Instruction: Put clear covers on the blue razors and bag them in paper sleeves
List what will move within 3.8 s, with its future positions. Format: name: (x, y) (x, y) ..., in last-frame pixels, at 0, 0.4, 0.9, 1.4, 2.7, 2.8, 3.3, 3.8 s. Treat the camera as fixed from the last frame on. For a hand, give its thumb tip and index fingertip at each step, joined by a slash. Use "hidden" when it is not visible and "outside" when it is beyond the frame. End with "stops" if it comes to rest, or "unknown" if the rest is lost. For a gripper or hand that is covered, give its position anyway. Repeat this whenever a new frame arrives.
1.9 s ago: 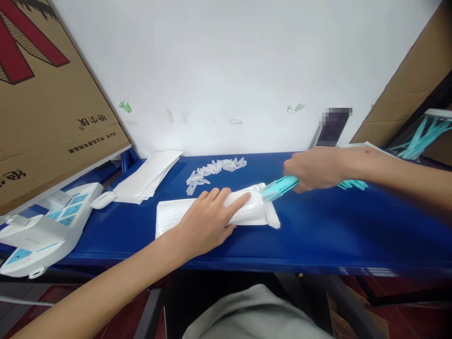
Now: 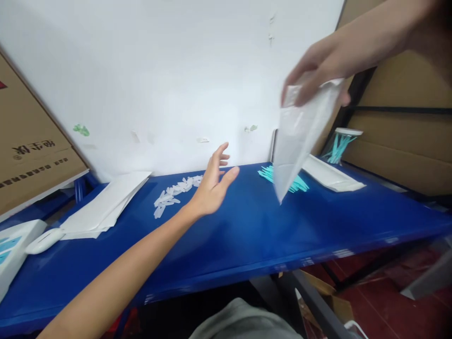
white padded sleeve: (300, 137) (335, 138) (327, 171) stops
bunch of blue razors: hidden hidden hidden (281, 175) (215, 209) stops
left hand: (236, 169)/(228, 145) (162, 160)/(164, 155) (150, 176)/(149, 176) (152, 177)/(153, 183) (195, 193)/(199, 190) (197, 196)/(201, 192) (200, 203)/(205, 198) (239, 267)/(237, 237)
right hand: (291, 103)/(285, 98) (357, 129)/(353, 124) (334, 152)/(333, 150) (274, 164)/(278, 166) (221, 215)/(214, 203) (222, 215)/(215, 203) (223, 213)/(213, 208) (226, 208)/(215, 210)

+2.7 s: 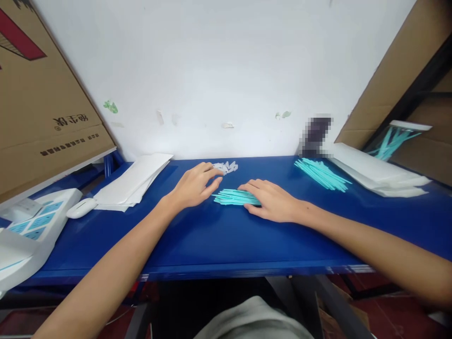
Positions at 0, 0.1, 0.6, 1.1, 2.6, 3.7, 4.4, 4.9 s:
bunch of blue razors: (239, 198) (239, 197) (238, 199) (239, 200) (231, 203) (236, 205) stops
left hand: (220, 179)/(223, 176) (223, 181)/(225, 178) (225, 189)/(229, 185) (268, 261)/(264, 230) (256, 250)/(249, 223) (267, 262)/(257, 222) (264, 270)/(266, 248) (265, 269)/(262, 240)
right hand: (245, 205)/(237, 192) (246, 204)/(238, 191) (248, 203)/(236, 196) (252, 198)/(239, 199) (249, 211)/(235, 208) (246, 209)/(235, 203) (245, 211)/(236, 208) (245, 208)/(235, 201)

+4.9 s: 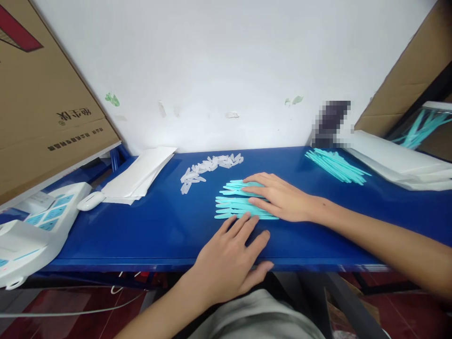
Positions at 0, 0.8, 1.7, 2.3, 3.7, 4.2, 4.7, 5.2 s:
small bunch of blue razors: hidden (240, 185) (249, 181) (301, 160) hidden hidden hidden hidden
left hand: (271, 265)/(268, 235) (270, 265)/(268, 235) (270, 265)/(268, 236) (271, 265)/(269, 235) (273, 262)/(262, 222) stops
right hand: (250, 202)/(240, 194) (250, 204)/(241, 197) (251, 197)/(244, 191) (303, 171)/(301, 172) (260, 217)/(243, 212) (256, 215)/(243, 204) (255, 218)/(244, 209) (253, 213)/(242, 204)

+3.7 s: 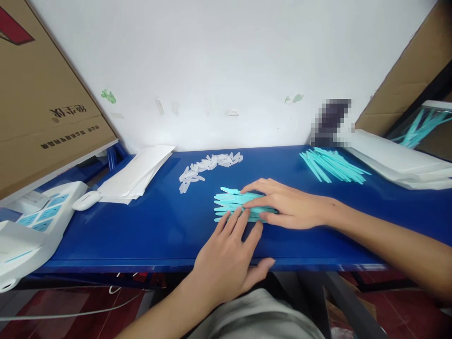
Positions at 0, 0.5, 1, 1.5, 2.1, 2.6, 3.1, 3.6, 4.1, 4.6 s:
blue razor: hidden hidden hidden hidden (246, 192) (251, 194) (249, 190) (252, 187) stops
left hand: (273, 262)/(262, 222) (272, 261)/(259, 222) (272, 261)/(261, 222) (272, 261)/(261, 225) (272, 263)/(263, 222) (202, 156)/(201, 161) (202, 180)/(202, 180) (195, 177)/(198, 175) (194, 178)/(194, 180) (201, 171)/(204, 171)
right hand: (260, 217)/(242, 212) (256, 215)/(243, 204) (255, 218)/(243, 208) (253, 213)/(242, 203) (254, 201)/(245, 199) (253, 192)/(257, 193) (253, 192)/(253, 194) (255, 187)/(253, 184) (254, 186)/(252, 189) (258, 187)/(253, 188)

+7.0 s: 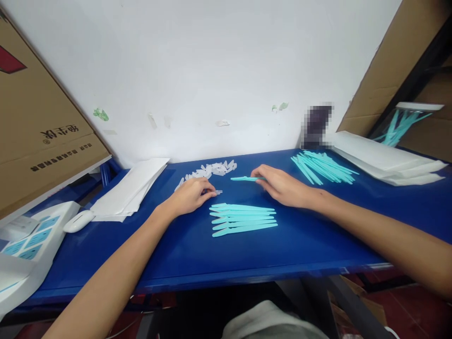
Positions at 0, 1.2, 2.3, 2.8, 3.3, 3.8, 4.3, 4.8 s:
blue razor: (253, 179) (245, 191) (239, 197) (241, 189) (257, 178) (249, 175) stops
blue razor: (243, 207) (243, 207) (243, 207) (243, 207) (243, 207) (243, 207) (239, 204) (245, 196)
clear razor cover: (217, 193) (224, 194) (227, 197) (230, 188) (242, 175) stops
left hand: (217, 193)/(216, 195) (226, 196)/(221, 196) (225, 193)/(224, 197) (227, 189)/(225, 194) (192, 176)/(192, 177) (196, 178)/(195, 180) (199, 185)/(201, 180) (204, 188)/(212, 182)
right hand: (257, 182)/(252, 182) (253, 191)/(238, 187) (242, 195)/(232, 197) (241, 194)/(232, 193) (254, 180)/(252, 177) (242, 206)/(239, 202) (239, 206)/(240, 206) (247, 197)/(249, 198)

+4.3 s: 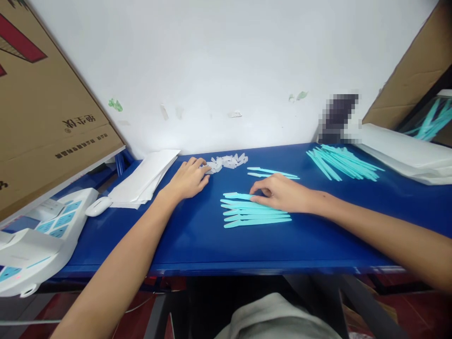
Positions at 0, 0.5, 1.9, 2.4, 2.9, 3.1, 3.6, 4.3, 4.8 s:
blue razor: (251, 197) (257, 190) (260, 186) (263, 170) (264, 169) (263, 171) (263, 174) stops
clear razor cover: hidden hidden (221, 178) (222, 178) (216, 186) (217, 191) (225, 193) (229, 192) (229, 190)
left hand: (210, 177)/(211, 172) (215, 179)/(222, 174) (219, 180)/(221, 179) (221, 182)/(226, 179) (211, 182)/(218, 185) (214, 188)/(217, 190) (225, 194)/(225, 194) (228, 193)/(228, 193) (229, 191)/(227, 190)
right hand: (251, 199)/(251, 199) (259, 190)/(260, 191) (260, 187)/(257, 189) (266, 175)/(260, 178) (261, 177)/(262, 175) (264, 176)/(262, 177) (264, 179)/(261, 173) (262, 180)/(255, 174) (261, 178)/(253, 174)

